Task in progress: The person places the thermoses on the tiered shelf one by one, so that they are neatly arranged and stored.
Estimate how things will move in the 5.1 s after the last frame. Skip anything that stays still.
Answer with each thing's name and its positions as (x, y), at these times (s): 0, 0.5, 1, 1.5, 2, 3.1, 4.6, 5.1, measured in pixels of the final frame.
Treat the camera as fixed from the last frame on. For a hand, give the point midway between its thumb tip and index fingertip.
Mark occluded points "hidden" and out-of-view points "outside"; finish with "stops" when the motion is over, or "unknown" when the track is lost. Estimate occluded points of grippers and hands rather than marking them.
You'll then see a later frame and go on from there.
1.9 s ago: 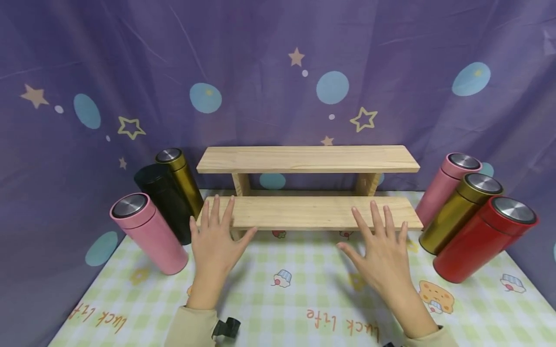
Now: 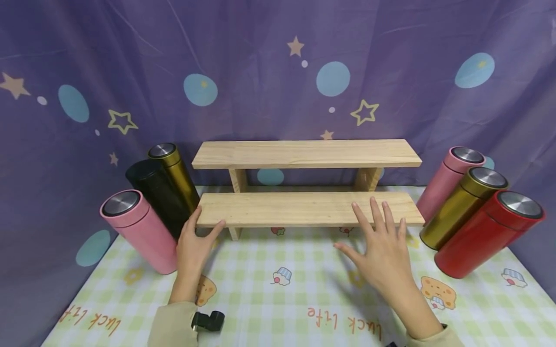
red thermos: (486, 234) (486, 234) (486, 234) (486, 234) (486, 234) (487, 233) (478, 222) (459, 206)
right hand: (338, 224) (368, 226) (433, 251) (489, 257) (503, 249) (484, 232) (473, 225) (452, 209)

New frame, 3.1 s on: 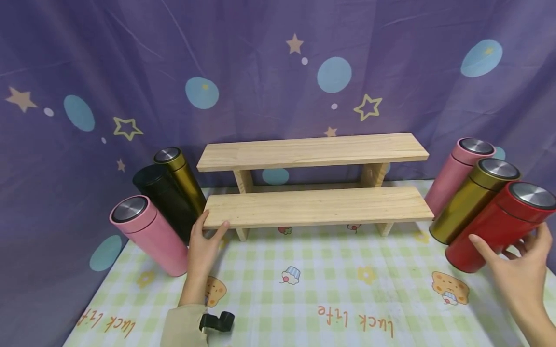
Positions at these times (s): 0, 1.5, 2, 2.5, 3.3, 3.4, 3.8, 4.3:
red thermos: (499, 227) (489, 216) (468, 200) (437, 189) (399, 158) (397, 153) (394, 140) (393, 120)
right hand: (496, 225) (484, 219) (462, 204) (432, 191) (390, 158) (389, 151) (387, 137) (385, 115)

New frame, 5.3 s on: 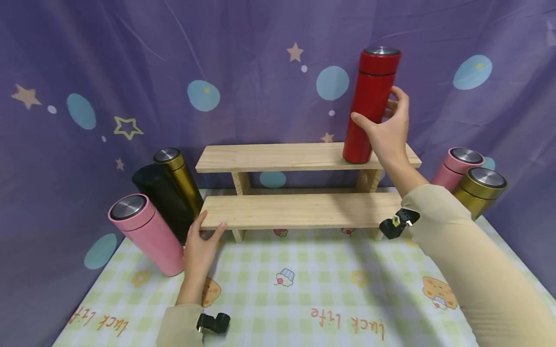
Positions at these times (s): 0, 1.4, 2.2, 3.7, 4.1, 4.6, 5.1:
right hand: (365, 99) (361, 100) (376, 105) (435, 221) (458, 230) (477, 226) (477, 216)

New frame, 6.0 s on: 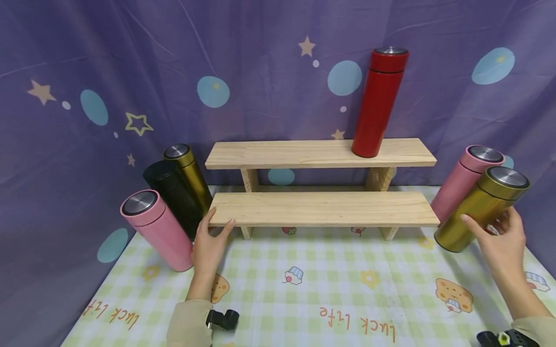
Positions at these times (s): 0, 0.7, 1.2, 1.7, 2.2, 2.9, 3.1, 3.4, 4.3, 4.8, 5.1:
gold thermos: (480, 209) (480, 208) (481, 209) (493, 204) (491, 200) (450, 188) (438, 185) (423, 182) (389, 175) (376, 165) (367, 159)
right hand: (475, 208) (473, 207) (474, 208) (483, 205) (482, 200) (438, 190) (426, 186) (412, 183) (380, 175) (366, 164) (358, 156)

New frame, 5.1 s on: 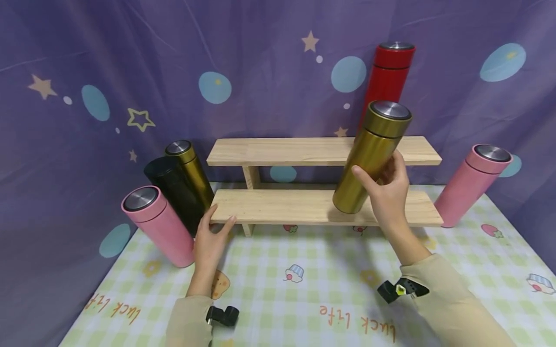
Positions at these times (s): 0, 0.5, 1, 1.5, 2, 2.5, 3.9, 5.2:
gold thermos: (371, 157) (356, 139) (348, 117) (333, 102) (327, 99) (324, 102) stops
right hand: (361, 154) (346, 135) (338, 113) (325, 96) (320, 91) (317, 95) (325, 107) (365, 172)

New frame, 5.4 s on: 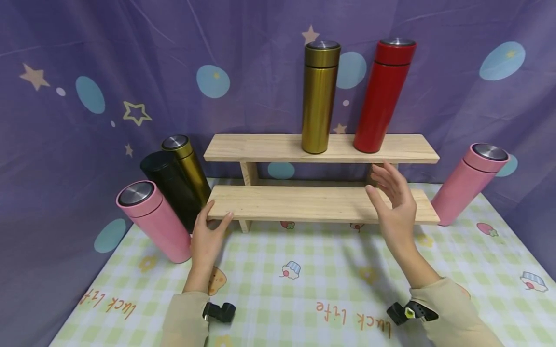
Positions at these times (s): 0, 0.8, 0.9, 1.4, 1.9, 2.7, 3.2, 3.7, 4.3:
right hand: (370, 175) (402, 188) (406, 189) (426, 198) (442, 204) (469, 203) (472, 199) (470, 193) (460, 187)

